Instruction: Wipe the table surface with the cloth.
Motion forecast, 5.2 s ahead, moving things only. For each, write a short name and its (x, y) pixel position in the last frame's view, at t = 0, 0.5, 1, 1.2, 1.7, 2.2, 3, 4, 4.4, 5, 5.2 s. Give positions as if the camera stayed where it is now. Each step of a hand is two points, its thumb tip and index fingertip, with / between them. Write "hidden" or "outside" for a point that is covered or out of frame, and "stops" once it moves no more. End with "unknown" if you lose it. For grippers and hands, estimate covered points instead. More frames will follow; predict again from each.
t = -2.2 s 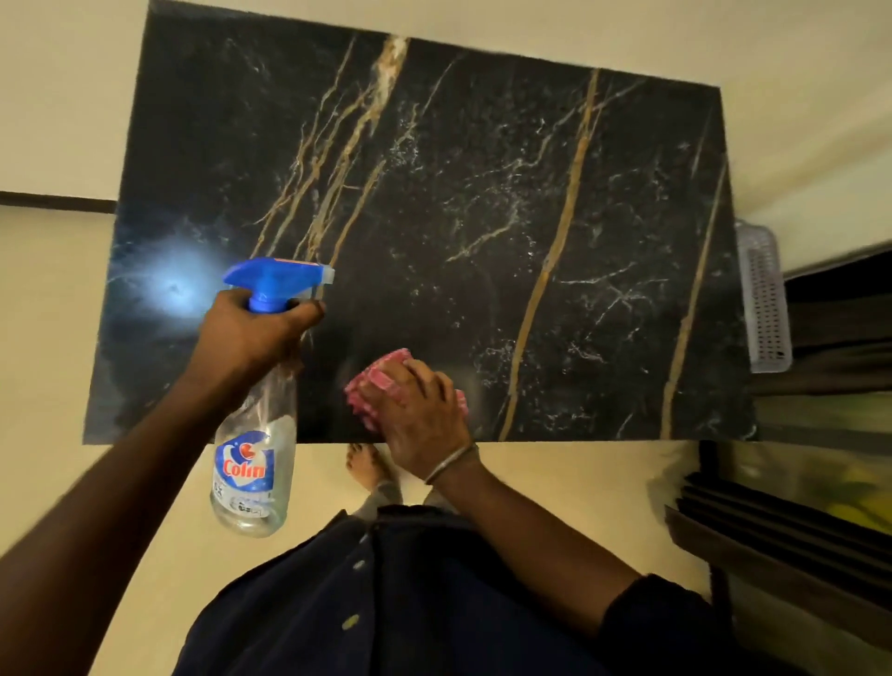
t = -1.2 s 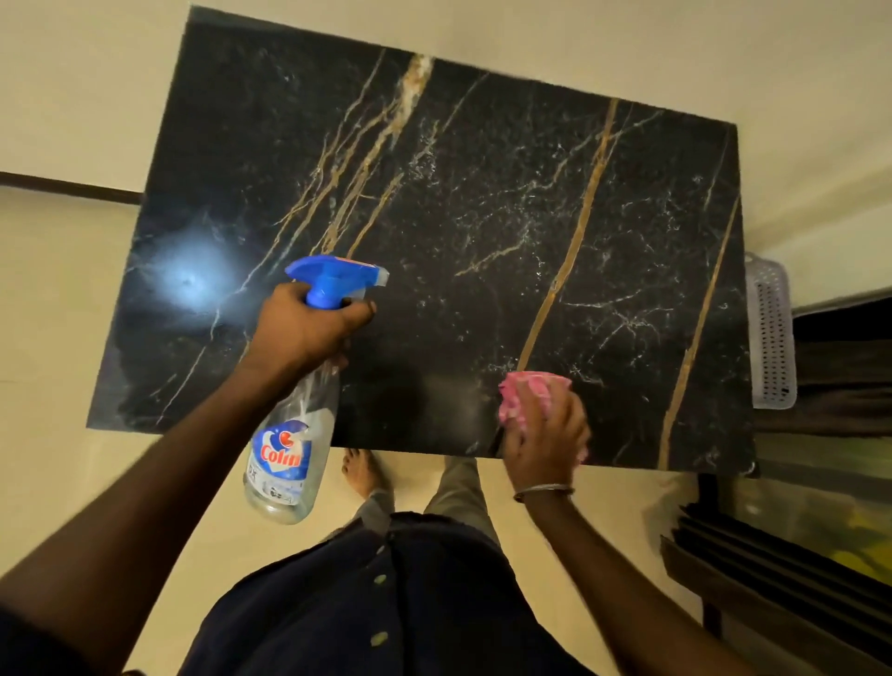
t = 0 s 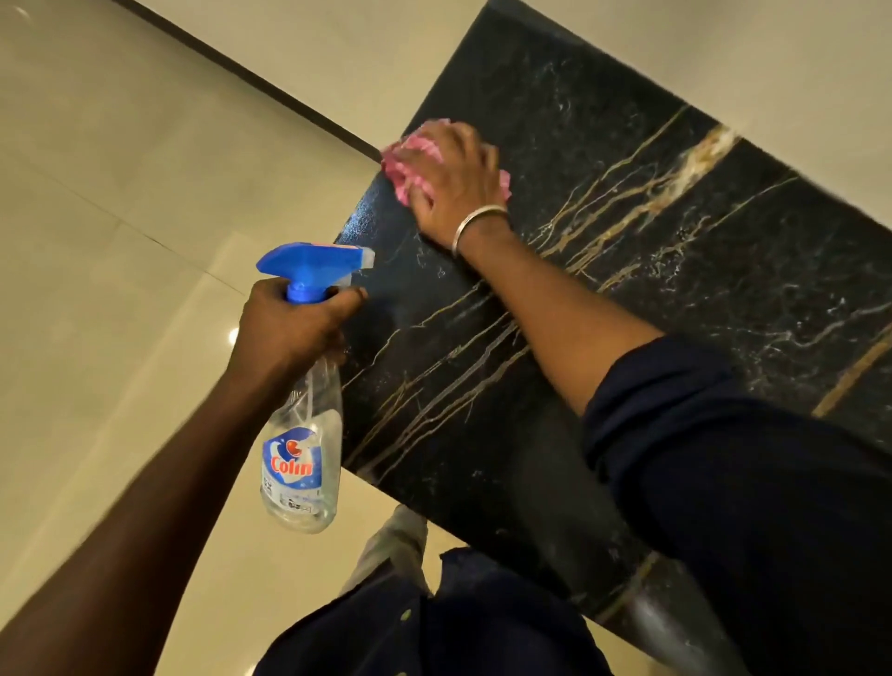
Colin spray bottle with blue nozzle: (304, 393) (257, 426) (188, 499) (189, 511) (253, 470) (367, 323) (507, 282) (666, 294) (576, 231) (568, 229) (625, 258)
pink checked cloth: (439, 166) (531, 64) (274, 369) (270, 384) (404, 195) (530, 39) (722, 159) outside (705, 158) (755, 183) outside
left hand: (354, 283)/(339, 300) (287, 316)/(280, 335) (217, 374)/(209, 396) (211, 386)/(204, 402) (283, 349)/(274, 369) (411, 218)/(397, 238) (589, 195)/(568, 200) (771, 235)/(739, 232) (681, 158)/(644, 166) (665, 158)/(627, 161) (728, 195)/(693, 198)
right hand: (421, 194)/(410, 155) (511, 77)/(513, 44) (245, 413)/(229, 374) (241, 440)/(221, 399) (398, 214)/(375, 172) (519, 45)/(511, 12) (699, 170)/(708, 130) outside (668, 158)/(707, 120) (726, 194)/(739, 156) (891, 296)/outside

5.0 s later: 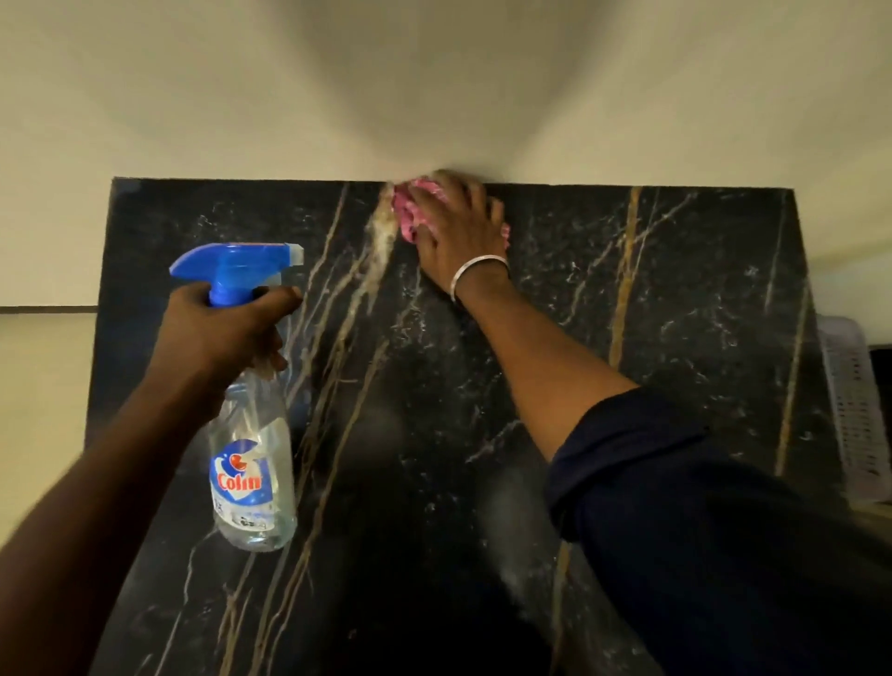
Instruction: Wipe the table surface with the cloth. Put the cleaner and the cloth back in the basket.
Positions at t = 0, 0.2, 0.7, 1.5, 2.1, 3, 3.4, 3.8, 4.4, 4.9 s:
Colin spray bottle with blue nozzle: (245, 400) (308, 399) (312, 448) (127, 618) (209, 561) (160, 650) (202, 658) (200, 640) (469, 533) outside
pink checked cloth: (442, 215) (631, 226) (717, 354) (365, 461) (739, 550) (556, 432) (552, 500) (542, 491) (666, 417) outside
left hand: (289, 290)/(275, 297) (364, 289)/(346, 302) (369, 339)/(345, 333) (173, 465)/(169, 474) (261, 423)/(250, 441) (207, 511)/(201, 498) (255, 522)/(248, 521) (246, 522)/(243, 489) (566, 413)/(529, 405) outside
right hand: (423, 238)/(416, 199) (608, 238)/(616, 200) (702, 354)/(724, 324) (351, 492)/(331, 444) (722, 547)/(750, 525) (544, 448)/(541, 396) (570, 469)/(541, 458) (545, 482)/(532, 462) (676, 410)/(670, 394) outside

